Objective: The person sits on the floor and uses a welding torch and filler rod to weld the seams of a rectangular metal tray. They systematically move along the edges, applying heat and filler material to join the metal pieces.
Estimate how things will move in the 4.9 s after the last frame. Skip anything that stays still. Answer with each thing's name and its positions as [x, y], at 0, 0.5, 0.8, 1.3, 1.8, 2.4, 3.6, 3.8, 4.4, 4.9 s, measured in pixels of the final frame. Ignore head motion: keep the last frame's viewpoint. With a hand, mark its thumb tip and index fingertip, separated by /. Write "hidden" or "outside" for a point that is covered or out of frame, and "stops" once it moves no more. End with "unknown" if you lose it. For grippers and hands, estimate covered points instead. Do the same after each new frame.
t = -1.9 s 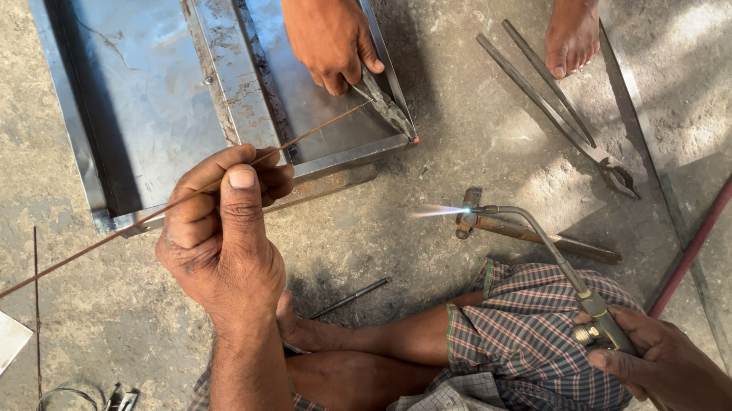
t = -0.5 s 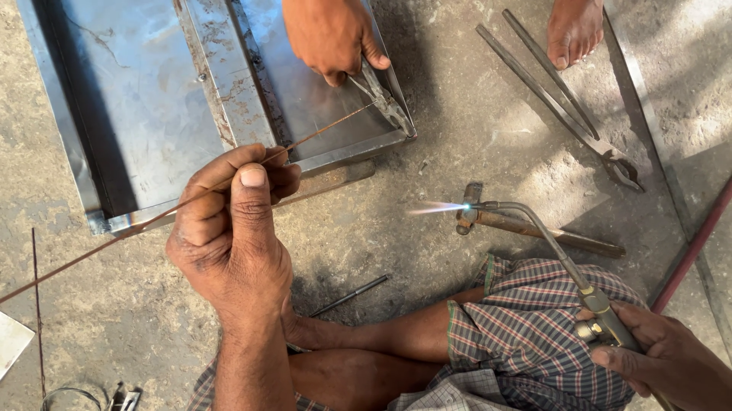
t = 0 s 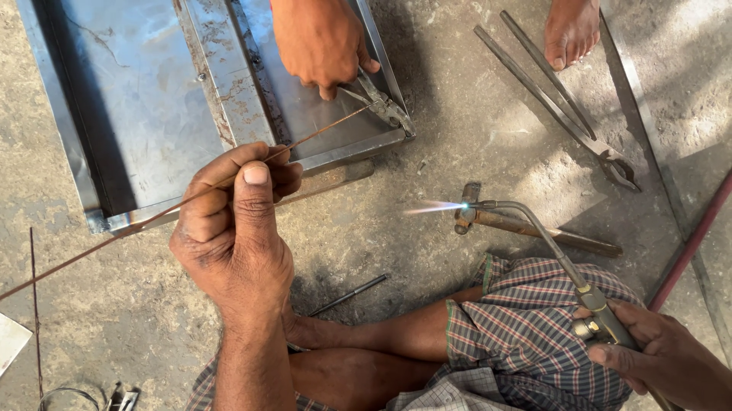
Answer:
gas welding torch: [586, 290] [584, 290] [585, 290] [584, 290] [586, 287] [549, 191] [592, 225] [588, 224] [550, 190] [541, 186]
thin copper-colored filler rod: [189, 200] [191, 201] [193, 200] [199, 201] [203, 202] [258, 153] [253, 172] [248, 172] [269, 146] [279, 147]
left hand: [256, 170]/[260, 157] [259, 172]/[265, 164] [261, 171]/[268, 166] [271, 171]/[275, 159] [288, 172]/[294, 162] [333, 131]/[337, 122] [358, 189]/[364, 184] [346, 177]/[352, 172] [338, 114]/[346, 110] [341, 121]/[350, 121]
right hand: [593, 346]/[591, 318] [593, 344]/[590, 319] [594, 345]/[591, 320] [593, 345]/[591, 320] [595, 341]/[596, 317] [559, 248]/[562, 225] [601, 288]/[607, 257] [596, 284]/[602, 255] [558, 248]/[569, 225] [550, 244]/[559, 218]

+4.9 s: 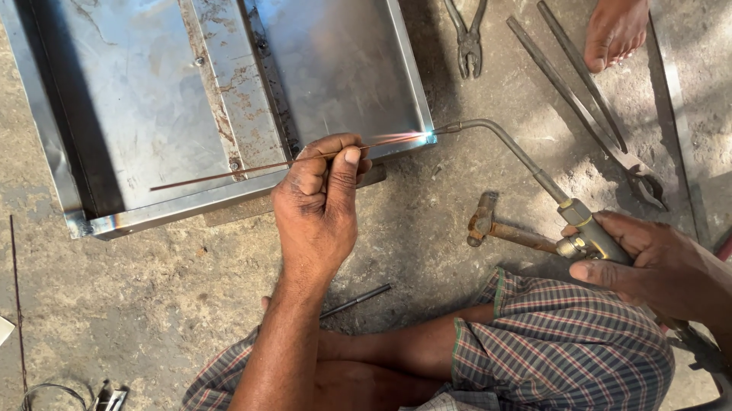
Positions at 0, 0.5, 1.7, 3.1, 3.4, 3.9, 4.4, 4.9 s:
thin copper-colored filler rod: [286, 163] [290, 164] [291, 163] [296, 166] [297, 166] [292, 164] [300, 165] [303, 165]
left hand: [361, 137]/[370, 136] [359, 147]/[365, 144] [359, 151]/[364, 142] [361, 148]/[368, 140] [364, 142]/[369, 134] [362, 144]/[370, 140] [367, 152]/[373, 147] [371, 147]/[376, 137]

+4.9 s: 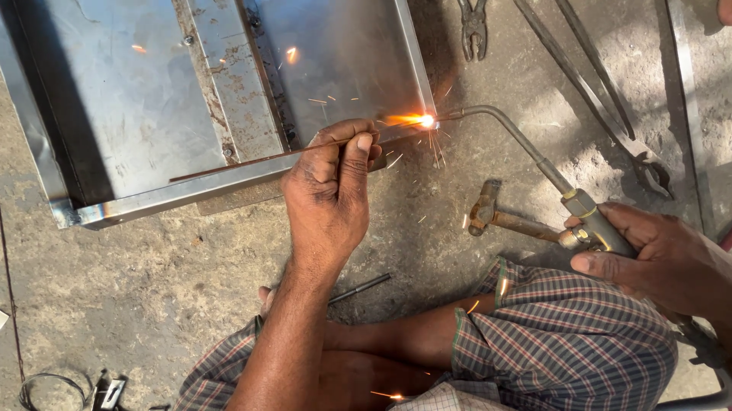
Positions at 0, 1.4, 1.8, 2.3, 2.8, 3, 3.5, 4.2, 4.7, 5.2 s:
gas welding torch: [570, 195] [571, 198] [571, 199] [572, 199] [587, 202] [587, 203] [570, 202] [570, 201] [569, 201] [577, 203]
thin copper-colored filler rod: [299, 151] [302, 152] [304, 153] [305, 153] [316, 155] [318, 148] stops
left hand: [370, 132]/[376, 121] [374, 133]/[379, 123] [377, 138]/[380, 127] [378, 138]/[381, 126] [386, 138]/[386, 126] [373, 137]/[375, 130] [357, 146]/[359, 142] [359, 140]/[360, 138] [368, 130]/[369, 125] [364, 137]/[365, 129]
right hand: [578, 263]/[579, 235] [578, 266]/[581, 237] [577, 267]/[582, 238] [576, 267]/[582, 239] [593, 268]/[592, 240] [594, 269]/[594, 240] [577, 268]/[580, 238] [576, 266]/[578, 237] [581, 269]/[577, 238] [585, 270]/[583, 241]

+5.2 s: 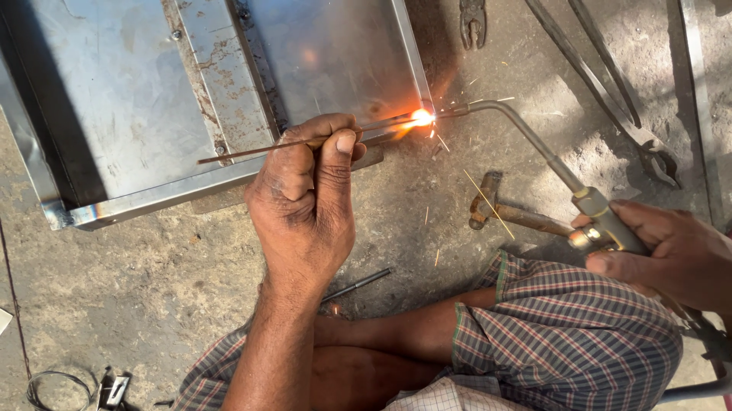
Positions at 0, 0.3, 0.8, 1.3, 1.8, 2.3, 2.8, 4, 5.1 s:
gas welding torch: [581, 194] [586, 193] [580, 193] [577, 194] [577, 194] [577, 194] [576, 193] [585, 192] [582, 223]
thin copper-colored filler rod: [309, 140] [318, 140] [323, 142] [325, 141] [324, 140] [323, 141] [322, 141] [316, 140] outside
left hand: [353, 130]/[354, 122] [362, 128]/[364, 124] [365, 133]/[364, 125] [363, 134]/[365, 131] [367, 120]/[368, 115] [361, 135]/[363, 130] [358, 142]/[357, 134] [355, 128]/[359, 127] outside
right hand: [588, 262]/[587, 232] [590, 261]/[589, 233] [587, 261]/[587, 233] [586, 262]/[585, 232] [585, 262]/[585, 234] [584, 261]/[584, 233] [585, 262]/[584, 235] [590, 261]/[590, 234] [586, 296]/[586, 255]

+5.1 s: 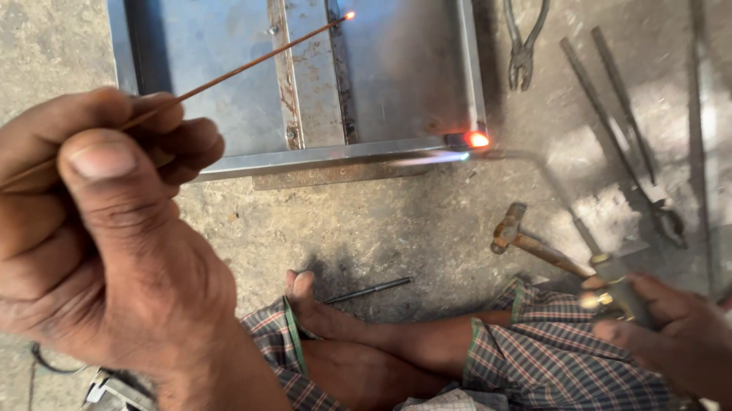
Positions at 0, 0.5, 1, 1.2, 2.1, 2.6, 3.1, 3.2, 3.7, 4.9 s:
gas welding torch: [600, 259] [652, 276] [689, 274] [711, 270] outside outside [710, 338] [699, 321] outside [629, 196]
thin copper-colored filler rod: [172, 103] outside outside [174, 264] hidden hidden hidden hidden hidden [518, 261]
left hand: [113, 146]/[124, 133] outside outside/[14, 249] [187, 249]/[197, 232] [381, 306]/[385, 293] [365, 236]/[370, 233] [331, 201]/[336, 199] [339, 218]/[342, 213] [217, 358]/[219, 341] [523, 269]/[534, 250]
right hand: [599, 327]/[600, 291] [633, 346]/[651, 311] [673, 348]/[685, 309] [685, 341]/[695, 306] outside outside [684, 406]/[663, 337] outside/[671, 351] outside [644, 257]/[630, 229]

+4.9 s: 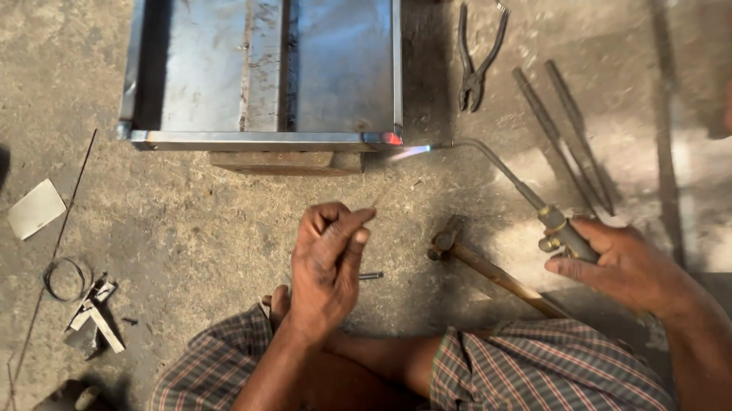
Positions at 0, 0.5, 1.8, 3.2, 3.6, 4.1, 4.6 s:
gas welding torch: [544, 210] [527, 220] [516, 211] stops
thin copper-colored filler rod: [361, 224] [380, 201] [379, 215] stops
right hand: [549, 269]/[552, 245] [535, 271]/[538, 250] [523, 264]/[534, 252] [522, 266]/[540, 262] [520, 264]/[534, 253] [521, 263]/[528, 249] [522, 261]/[533, 224]

